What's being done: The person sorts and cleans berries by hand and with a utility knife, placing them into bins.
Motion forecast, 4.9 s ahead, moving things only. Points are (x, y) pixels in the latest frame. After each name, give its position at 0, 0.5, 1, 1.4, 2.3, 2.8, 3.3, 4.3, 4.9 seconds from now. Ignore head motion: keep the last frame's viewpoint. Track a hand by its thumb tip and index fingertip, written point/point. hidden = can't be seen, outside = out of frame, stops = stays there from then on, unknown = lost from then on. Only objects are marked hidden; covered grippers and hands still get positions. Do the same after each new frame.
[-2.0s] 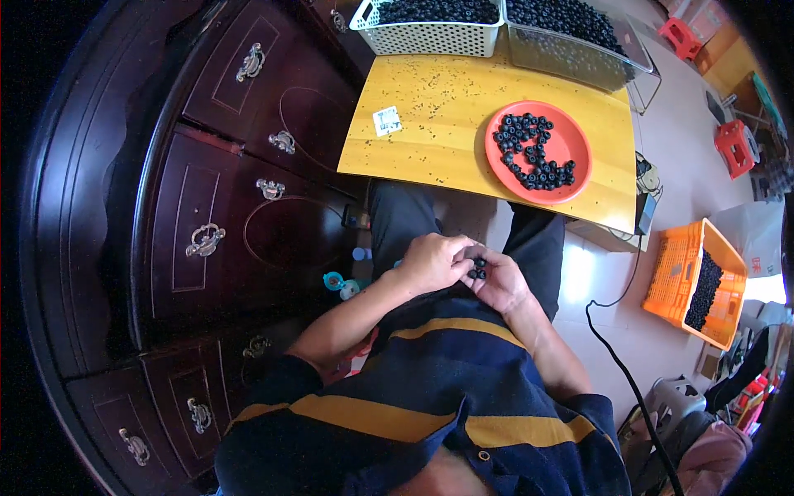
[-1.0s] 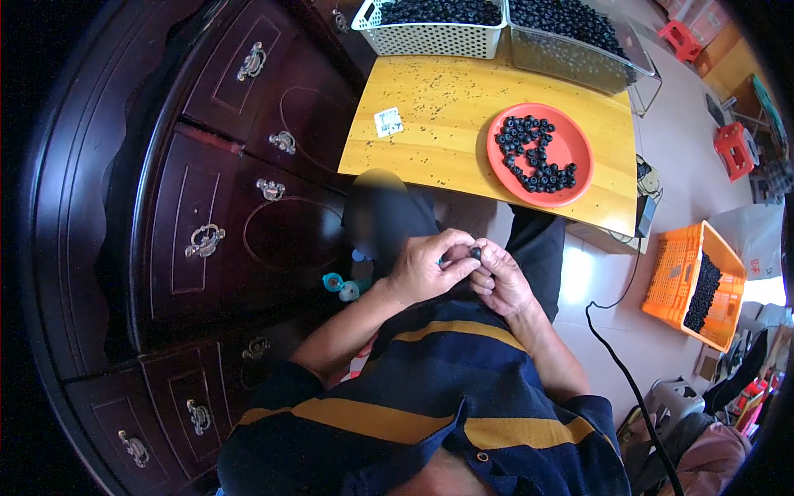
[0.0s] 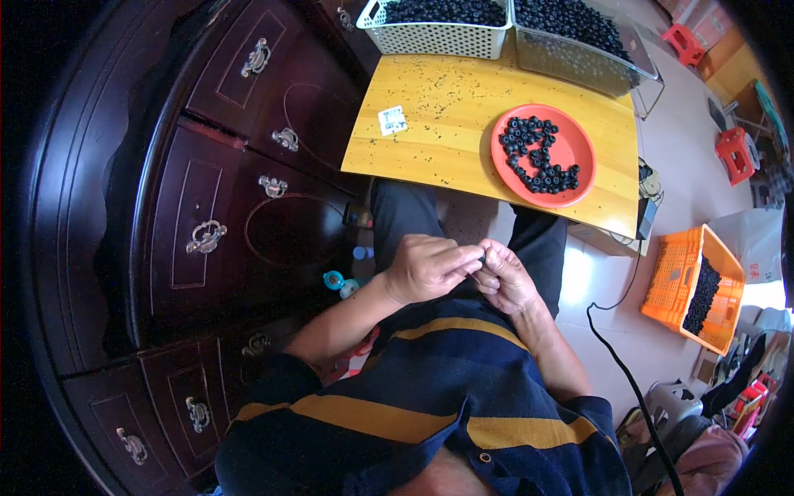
utility knife with blue handle: (455, 260) (453, 262) (464, 257) (466, 261) (465, 246) (406, 67) (470, 258) (460, 244) (460, 248)
left hand: (475, 265)/(478, 251) (484, 268)/(470, 256) (486, 273)/(462, 259) (484, 274)/(458, 259) (470, 256)/(460, 245) (428, 87)/(418, 81) (475, 270)/(475, 252) (472, 250)/(463, 247) (473, 254)/(463, 250)

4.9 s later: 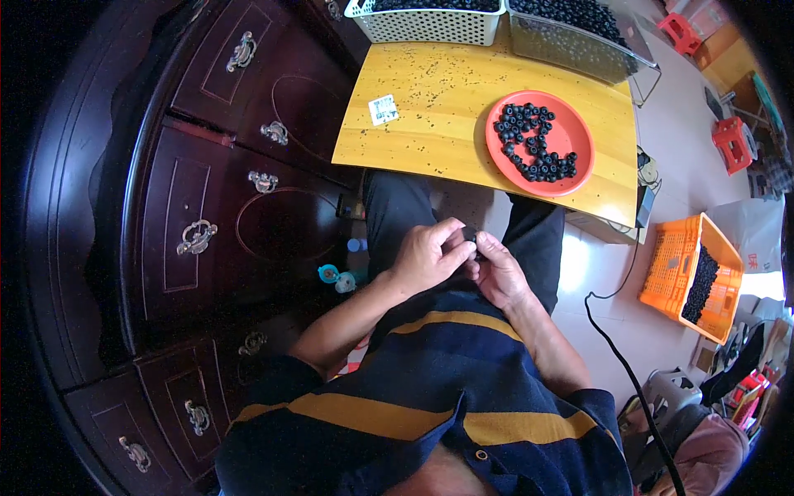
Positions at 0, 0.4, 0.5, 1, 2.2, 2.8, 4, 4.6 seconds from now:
utility knife with blue handle: (455, 239) (446, 242) (451, 237) (458, 238) (463, 241) (469, 241) (466, 235) (472, 239)
left hand: (469, 245)/(458, 241) (470, 247)/(462, 250) (470, 247)/(463, 246) (477, 249)/(468, 237) (480, 254)/(456, 245) (485, 248)/(460, 243) stops

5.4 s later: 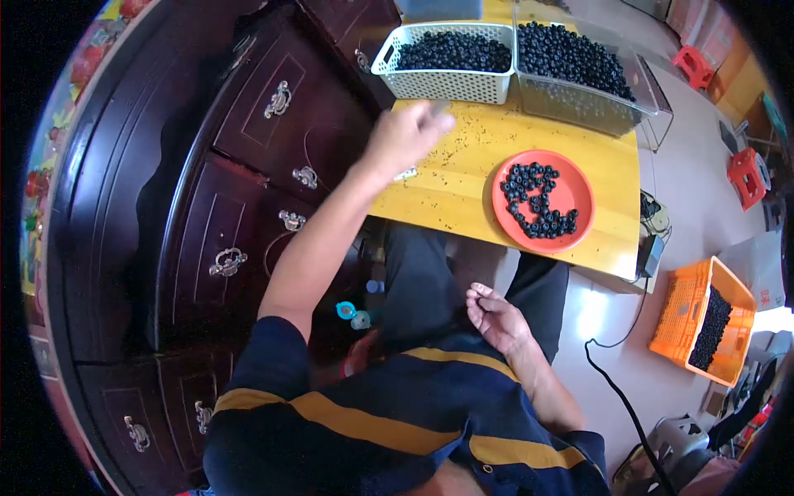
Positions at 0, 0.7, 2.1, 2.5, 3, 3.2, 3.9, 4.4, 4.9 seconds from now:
utility knife with blue handle: (434, 113) (477, 271) (492, 294) (490, 297) (492, 291) (493, 289) (497, 284) stops
left hand: (452, 121)/(434, 128) (487, 287)/(484, 270) (510, 307)/(496, 287) (507, 315)/(487, 297) (506, 305)/(484, 292) (505, 300)/(484, 288) (512, 299)/(488, 283) (512, 296)/(484, 284) (513, 290)/(487, 282)
right hand: (483, 295)/(475, 285) (498, 285)/(482, 280) (521, 289)/(506, 290) (512, 301)/(491, 294) (515, 287)/(508, 294) (515, 283)/(510, 293) (517, 286)/(505, 287) (516, 282)/(513, 288) (518, 276)/(515, 284)

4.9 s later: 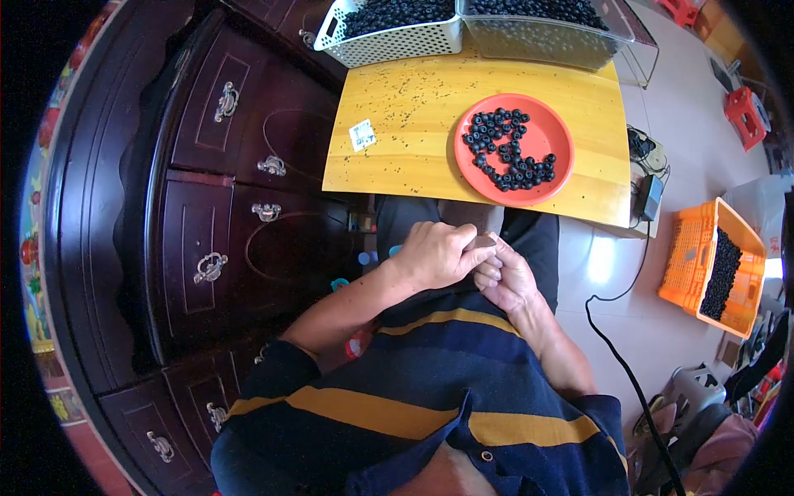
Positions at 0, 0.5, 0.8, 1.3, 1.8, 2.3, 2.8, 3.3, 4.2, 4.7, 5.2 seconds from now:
utility knife with blue handle: (475, 243) (470, 236) (418, 124) (450, 223) (456, 258) (432, 257) (430, 259) (434, 262) (434, 259) (398, 175) (420, 201)
left hand: (490, 252)/(461, 246) (478, 247)/(471, 236) (424, 143)/(412, 127) (457, 238)/(454, 219) (458, 268)/(459, 248) (452, 267)/(445, 264) (448, 271)/(434, 258) (453, 275)/(431, 261) (453, 268)/(442, 256) (398, 186)/(391, 175) (453, 175)/(446, 171)
right hand: (496, 235)/(494, 244) (488, 235)/(479, 241) (480, 251)/(472, 239) (474, 251)/(465, 239) (464, 260)/(453, 249) (462, 259)/(451, 256) (467, 257)/(456, 250) (461, 258)/(454, 254) (465, 251)/(452, 249) (463, 259)/(464, 254) (528, 184)/(538, 164)

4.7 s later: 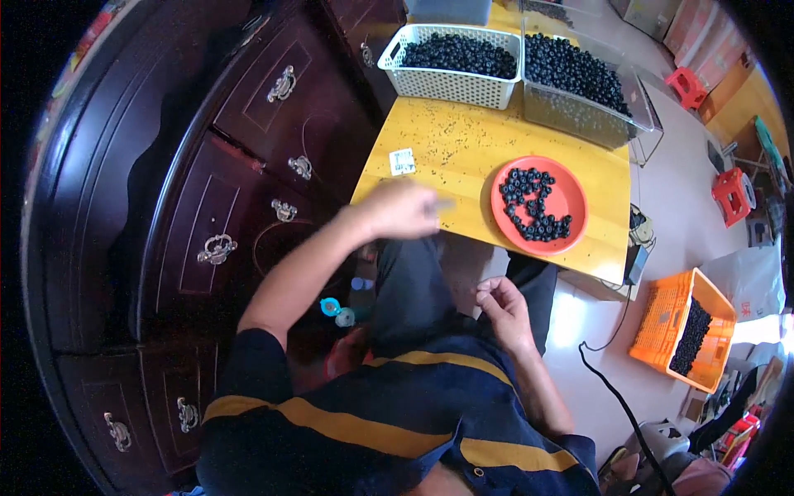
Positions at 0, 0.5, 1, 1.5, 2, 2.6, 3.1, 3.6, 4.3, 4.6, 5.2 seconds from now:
utility knife with blue handle: (437, 206) (447, 235) (473, 258) (480, 262) (477, 272) (482, 281) (480, 284) (480, 296) (469, 296) (457, 297) (469, 295)
handful of black berries: (552, 229) (552, 229) (530, 225) hidden hidden (553, 251) (509, 312) (503, 302) (493, 321) hidden hidden
left hand: (436, 216)/(429, 205) (483, 217)/(474, 213) (504, 237)/(498, 241) (506, 233)/(499, 242) (504, 245)/(495, 253) (508, 262)/(509, 260) (497, 297)/(496, 290) (490, 308)/(494, 293) (483, 306)/(482, 297) (484, 306)/(481, 306) (490, 314)/(470, 292)
right hand: (479, 294)/(480, 290) (547, 236)/(558, 220) (526, 230)/(535, 221) (515, 230)/(526, 227) (511, 213)/(526, 216) (577, 207)/(565, 217) (525, 293)/(516, 289) (518, 282)/(497, 273) (495, 296)/(490, 307) (498, 301)/(489, 309) (497, 294)/(486, 298)

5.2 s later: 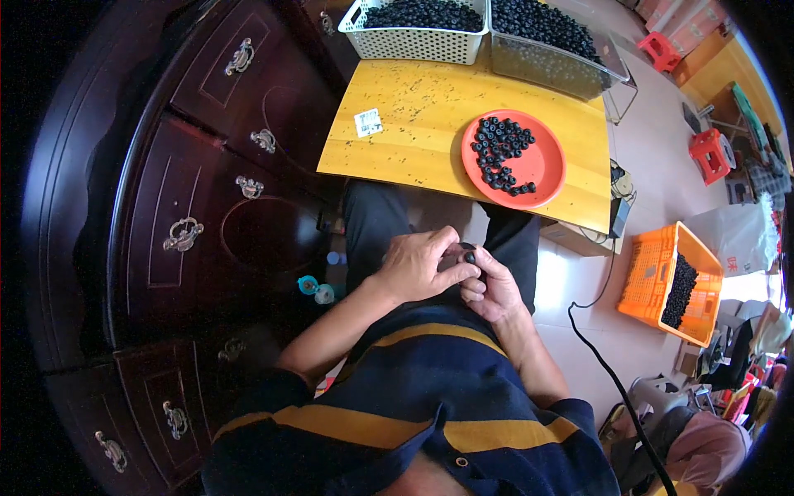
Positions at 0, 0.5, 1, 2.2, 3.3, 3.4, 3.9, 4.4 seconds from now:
left hand: (476, 271)/(452, 249) (473, 265)/(449, 254) (472, 263)/(456, 252) (455, 254)/(440, 247) (462, 262)/(465, 253) (464, 263)/(469, 252) (466, 267)/(470, 251) (465, 265)/(453, 253)

